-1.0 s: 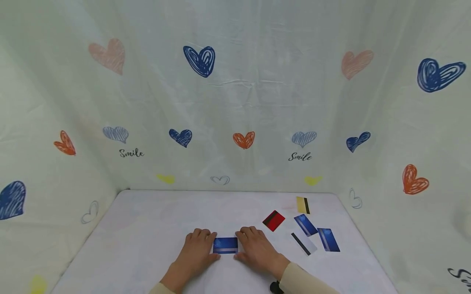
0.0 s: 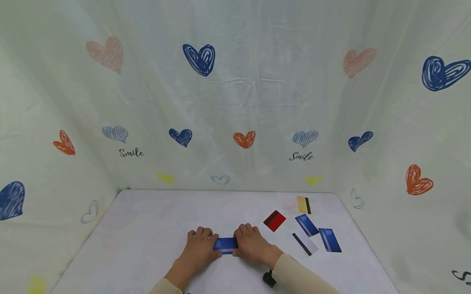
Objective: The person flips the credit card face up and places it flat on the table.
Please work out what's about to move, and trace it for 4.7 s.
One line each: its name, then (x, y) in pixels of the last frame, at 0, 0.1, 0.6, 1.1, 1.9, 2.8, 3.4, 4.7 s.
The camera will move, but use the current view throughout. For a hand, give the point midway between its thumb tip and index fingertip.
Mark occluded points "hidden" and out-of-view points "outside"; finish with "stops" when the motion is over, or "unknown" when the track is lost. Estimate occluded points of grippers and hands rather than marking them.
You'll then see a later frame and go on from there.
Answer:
blue credit card: (226, 246) (225, 246) (225, 246) (226, 243) (226, 238) (227, 238) (224, 235) (218, 239)
left hand: (216, 248) (216, 248) (215, 250) (217, 246) (220, 241) (224, 241) (221, 240) (207, 243)
right hand: (231, 249) (231, 249) (231, 248) (232, 247) (228, 244) (222, 244) stops

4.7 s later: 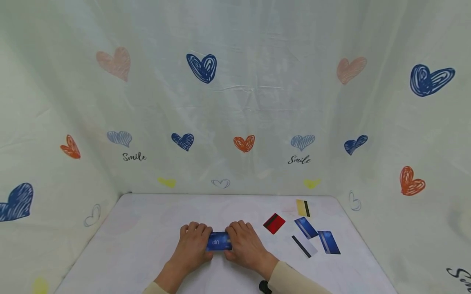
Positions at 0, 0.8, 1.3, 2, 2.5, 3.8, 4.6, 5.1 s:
blue credit card: (219, 241) (215, 242) (215, 242) (216, 241) (199, 235) (184, 232) stops
left hand: (209, 245) (205, 245) (205, 244) (218, 266) (200, 255) (185, 253) stops
right hand: (222, 244) (221, 245) (220, 244) (223, 257) (205, 251) (215, 240) (275, 232) (276, 233)

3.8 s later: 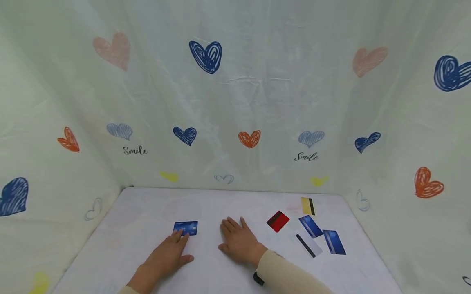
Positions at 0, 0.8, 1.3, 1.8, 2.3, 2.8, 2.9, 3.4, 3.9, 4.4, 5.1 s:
red credit card: (278, 221) (278, 222) (278, 221) (278, 222) (270, 228) (256, 235) (252, 237) (241, 242) (237, 246) stops
left hand: (187, 250) (187, 251) (186, 251) (186, 251) (203, 252) (230, 261) (237, 264) (238, 269) (233, 274) (226, 262) (225, 251)
right hand: (217, 238) (278, 230) (280, 232) (280, 234) (270, 244) (254, 253) (250, 255) (239, 263) (238, 266) (245, 249) (240, 248)

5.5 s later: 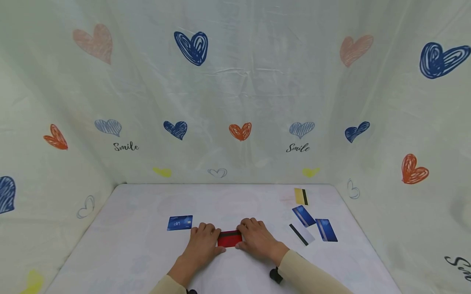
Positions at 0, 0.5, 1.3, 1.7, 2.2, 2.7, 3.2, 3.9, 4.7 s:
red credit card: (230, 238) (230, 239) (229, 239) (228, 238) (229, 238) (229, 235) (229, 230) stops
left hand: (220, 243) (220, 244) (220, 243) (219, 242) (219, 240) (222, 237) (223, 229) (227, 232) (229, 237)

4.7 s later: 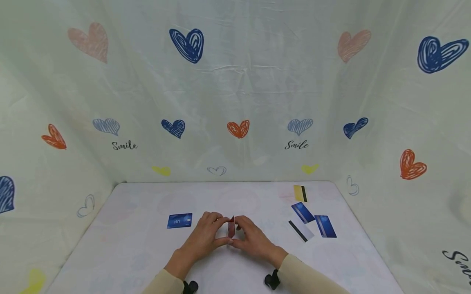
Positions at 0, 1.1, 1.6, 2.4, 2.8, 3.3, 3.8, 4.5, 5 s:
red credit card: (231, 228) (227, 229) (227, 231) (221, 235) (219, 236) (219, 238) (216, 237) (189, 239) (177, 240)
left hand: (228, 234) (220, 233) (220, 235) (213, 238) (211, 240) (211, 245) (216, 258) (187, 259) (173, 260)
right hand: (225, 236) (232, 230) (231, 234) (226, 236) (224, 239) (226, 242) (219, 256) (192, 260) unknown

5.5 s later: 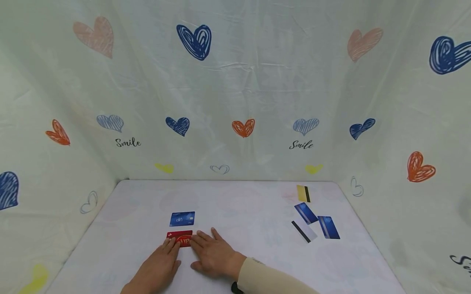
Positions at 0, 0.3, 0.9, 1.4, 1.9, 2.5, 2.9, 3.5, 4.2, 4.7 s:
white card with black stripe: (304, 231) (304, 231) (304, 231) (304, 231) (305, 232) (293, 227) (273, 223) (254, 229) (239, 234) (236, 235)
left hand: (175, 261) (176, 261) (176, 261) (196, 250) (239, 242) (261, 245) unknown
right hand: (186, 258) (205, 247) (266, 228) (296, 232) (301, 241) (288, 239) (270, 235) (251, 240) unknown

